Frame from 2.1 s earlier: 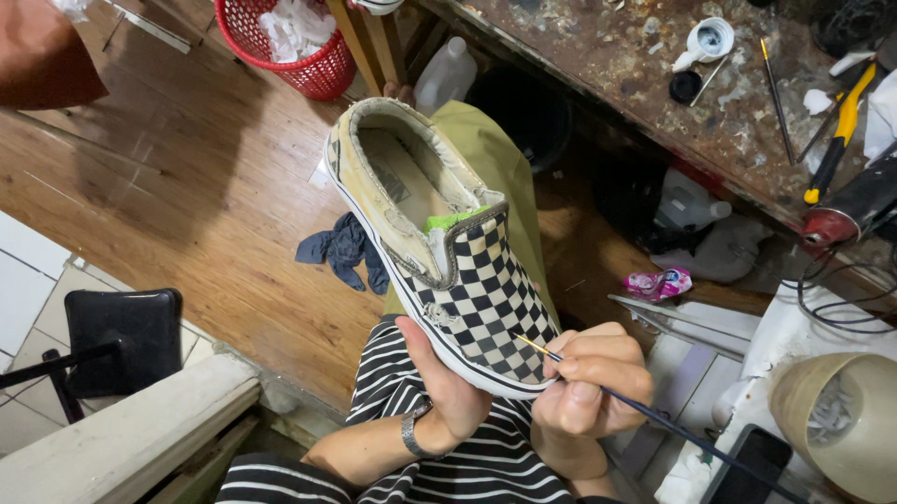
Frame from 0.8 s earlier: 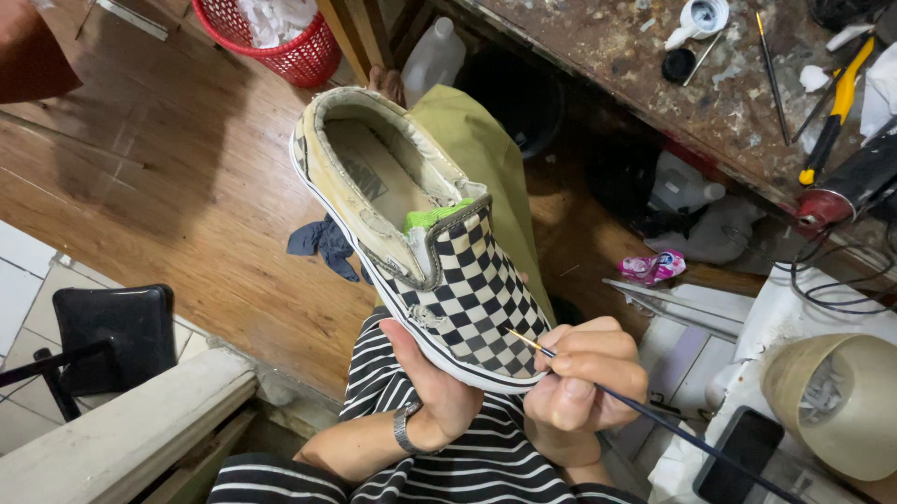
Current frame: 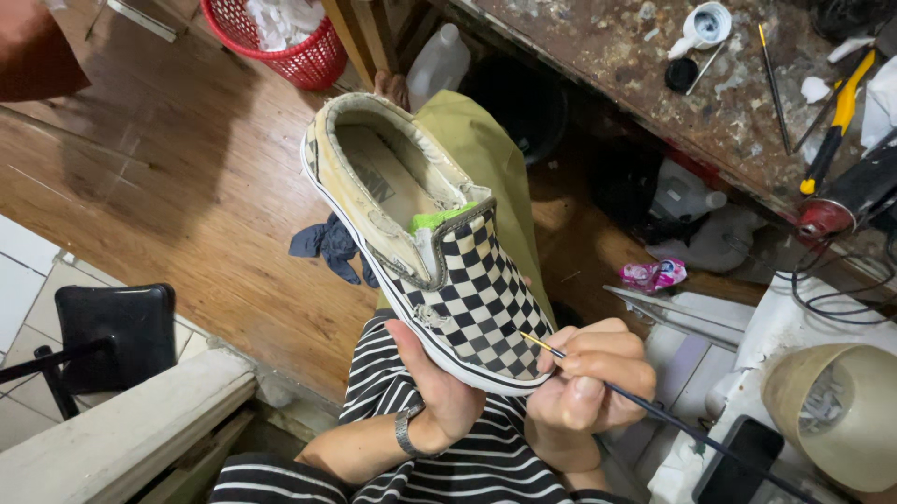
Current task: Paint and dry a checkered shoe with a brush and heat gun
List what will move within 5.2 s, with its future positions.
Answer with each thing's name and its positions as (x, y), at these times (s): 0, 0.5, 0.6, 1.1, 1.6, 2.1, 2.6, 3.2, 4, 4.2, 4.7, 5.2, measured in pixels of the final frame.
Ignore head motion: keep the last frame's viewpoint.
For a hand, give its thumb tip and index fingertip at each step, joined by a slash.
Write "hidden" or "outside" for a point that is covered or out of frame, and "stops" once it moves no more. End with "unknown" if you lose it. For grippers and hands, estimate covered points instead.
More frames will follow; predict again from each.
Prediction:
checkered slip-on shoe: (432, 248) (435, 248) (436, 248) (436, 248) (436, 248) (434, 246) (435, 247) (436, 246) (455, 222) (446, 200) (473, 101) (491, 109)
thin dark-handled paintbrush: (664, 417) (664, 419) (666, 422) (659, 419) (658, 418) (651, 415) (656, 417) (663, 418) (723, 419) (743, 376) (770, 366) (751, 341)
left hand: (390, 336)/(459, 267) (389, 337)/(447, 267) (390, 338)/(441, 268) (389, 340)/(441, 269) (388, 336)/(443, 269) (387, 337)/(442, 269) (388, 336)/(443, 268) (389, 339)/(445, 268) (396, 266)/(475, 220) (387, 219)/(488, 205) (407, 112)/(520, 131) (425, 104)/(540, 112)
right hand: (595, 380)/(579, 373) (592, 388)/(580, 379) (594, 385)/(580, 381) (590, 389)/(577, 379) (591, 386)/(574, 379) (586, 383)/(570, 377) (591, 387)/(572, 379) (592, 385)/(579, 382) (676, 381)/(639, 377) (689, 350)/(686, 346) (739, 353)/(732, 339) (770, 360)/(733, 305)

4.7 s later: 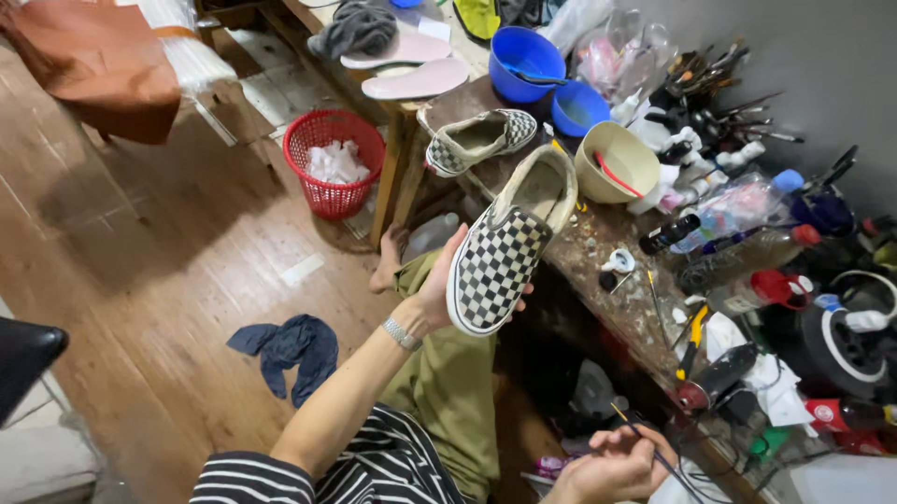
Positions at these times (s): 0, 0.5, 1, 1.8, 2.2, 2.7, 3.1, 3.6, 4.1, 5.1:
checkered slip-on shoe: (510, 241) (515, 250) (514, 259) (503, 300) (501, 298) (516, 291) (510, 285) (516, 286) (519, 290) (514, 295)
thin dark-handled paintbrush: (662, 459) (649, 437) (641, 442) (659, 454) (737, 354) (772, 410) (784, 430) (763, 434) (734, 441) (725, 442)
black heat gun with red nozzle: (719, 378) (719, 378) (719, 378) (719, 378) (700, 356) (752, 394) (748, 397) (756, 396) (702, 388) (693, 391)
left hand: (470, 234)/(531, 265) (479, 235)/(541, 261) (479, 256)/(531, 260) (463, 297)/(494, 311) (464, 308)/(491, 316) (483, 292)/(518, 313) (477, 280)/(519, 299) (484, 289)/(518, 302) (495, 301)/(523, 314) (481, 294)/(515, 311)
right hand: (643, 450)/(638, 437) (661, 447)/(638, 413) (635, 424)/(642, 404) (677, 431)/(678, 409) (714, 338)/(745, 349) (777, 388)/(819, 402) (773, 395)/(814, 416) (810, 421)/(837, 421) (736, 411)/(781, 410) (726, 421)/(788, 420)

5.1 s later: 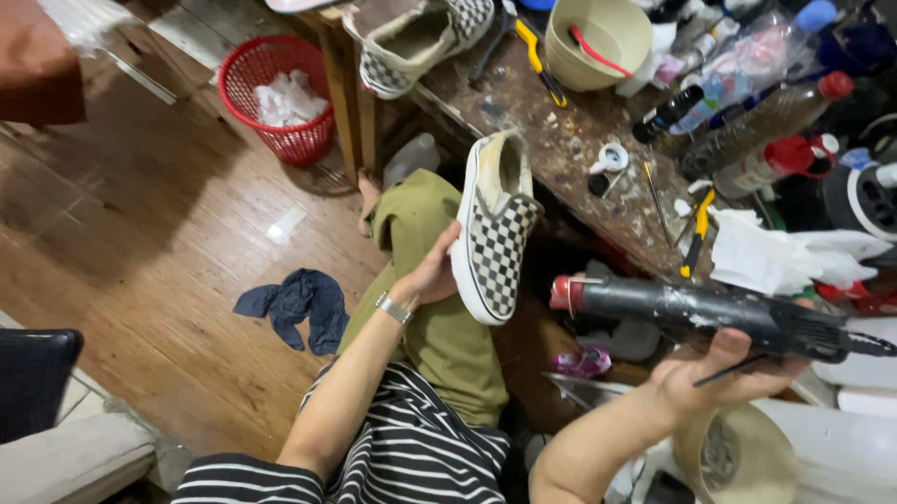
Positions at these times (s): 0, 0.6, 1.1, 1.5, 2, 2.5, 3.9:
thin dark-handled paintbrush: (739, 367) (722, 365) (718, 376) (715, 375) (717, 373) (704, 366) (703, 367)
black heat gun with red nozzle: (701, 314) (690, 312) (696, 316) (691, 318) (692, 315) (683, 306) (676, 312)
left hand: (456, 235)/(501, 243) (459, 246)/(493, 251) (463, 246)/(496, 247) (460, 242)/(495, 239) (438, 225)/(502, 243) (438, 220)/(505, 255) (462, 234)/(507, 243)
right hand: (740, 345)/(815, 334) (715, 341)/(803, 330) (718, 350)/(810, 346) (713, 346)/(808, 347) (725, 352)/(814, 346) (707, 344)/(804, 344) (703, 346)/(804, 329)

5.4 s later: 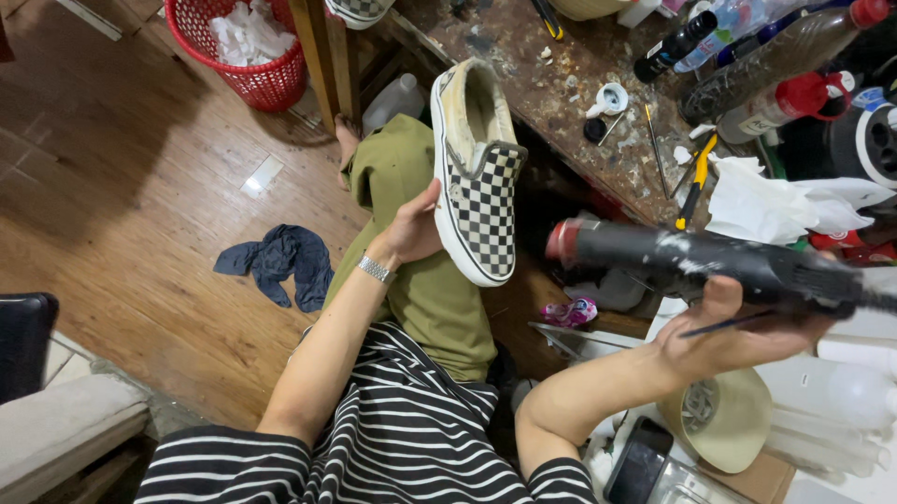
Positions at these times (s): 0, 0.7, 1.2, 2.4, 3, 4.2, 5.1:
thin dark-handled paintbrush: (733, 322) (727, 325) (715, 307) (703, 299) (707, 316) (700, 312) (855, 258)
black heat gun with red nozzle: (705, 265) (704, 265) (696, 243) (664, 246) (672, 255) (674, 254) (819, 198)
left hand: (439, 192)/(483, 199) (423, 182)/(482, 205) (381, 188)/(438, 208) (406, 172)/(479, 197) (411, 169)/(487, 192) (445, 198)/(487, 188) (448, 196)/(488, 188)
right hand: (732, 288)/(843, 278) (736, 306)/(841, 299) (725, 287)/(830, 290) (710, 280)/(808, 270) (713, 296)/(812, 288) (694, 282)/(815, 282) (866, 202)/outside

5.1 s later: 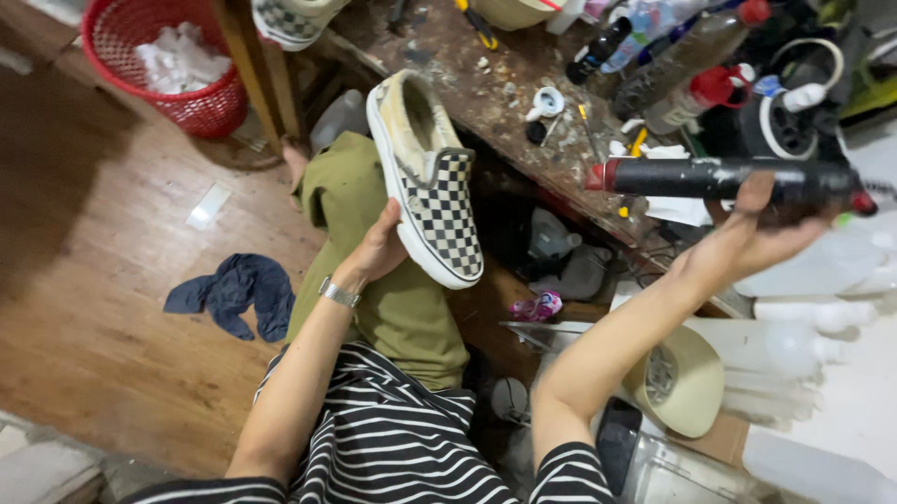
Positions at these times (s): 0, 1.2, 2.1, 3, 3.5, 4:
thin dark-handled paintbrush: (764, 228) (768, 343) hidden (612, 142) (605, 123) (594, 119)
black heat gun with red nozzle: (726, 179) (678, 184) stops
left hand: (396, 211)/(436, 199) (368, 204)/(421, 206) (378, 213)/(423, 201) (373, 204)/(425, 203) stops
right hand: (765, 179)/(844, 193) (838, 436)/(741, 322) (679, 405)/(613, 427) (602, 136)/(592, 129) (576, 125)/(565, 131) (571, 125)/(562, 130)

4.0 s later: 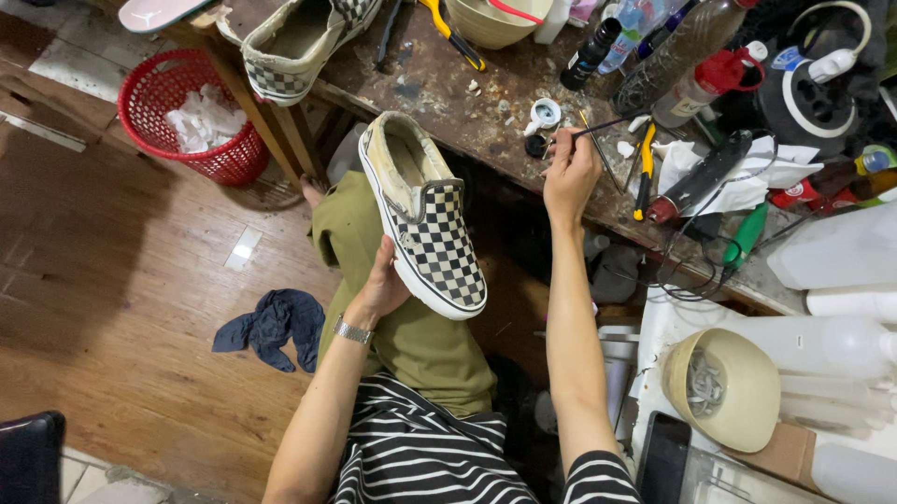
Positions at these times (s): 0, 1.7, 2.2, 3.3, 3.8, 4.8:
checkered slip-on shoe: (423, 217) (485, 407) (480, 430) (444, 405) (431, 426) (453, 432)
thin dark-handled paintbrush: (591, 129) (539, 237) (534, 285) (582, 318) (590, 333) (612, 381)
left hand: (379, 238)/(434, 232) (448, 444)/(454, 390) (423, 359)/(461, 351) (453, 320)/(472, 328) (453, 368)/(479, 363) (455, 350)/(502, 338)
right hand: (568, 138)/(560, 143) (562, 252)/(545, 246) (559, 295)/(536, 287) (578, 318)/(562, 310) (579, 330)/(560, 314) (584, 377)/(551, 374)

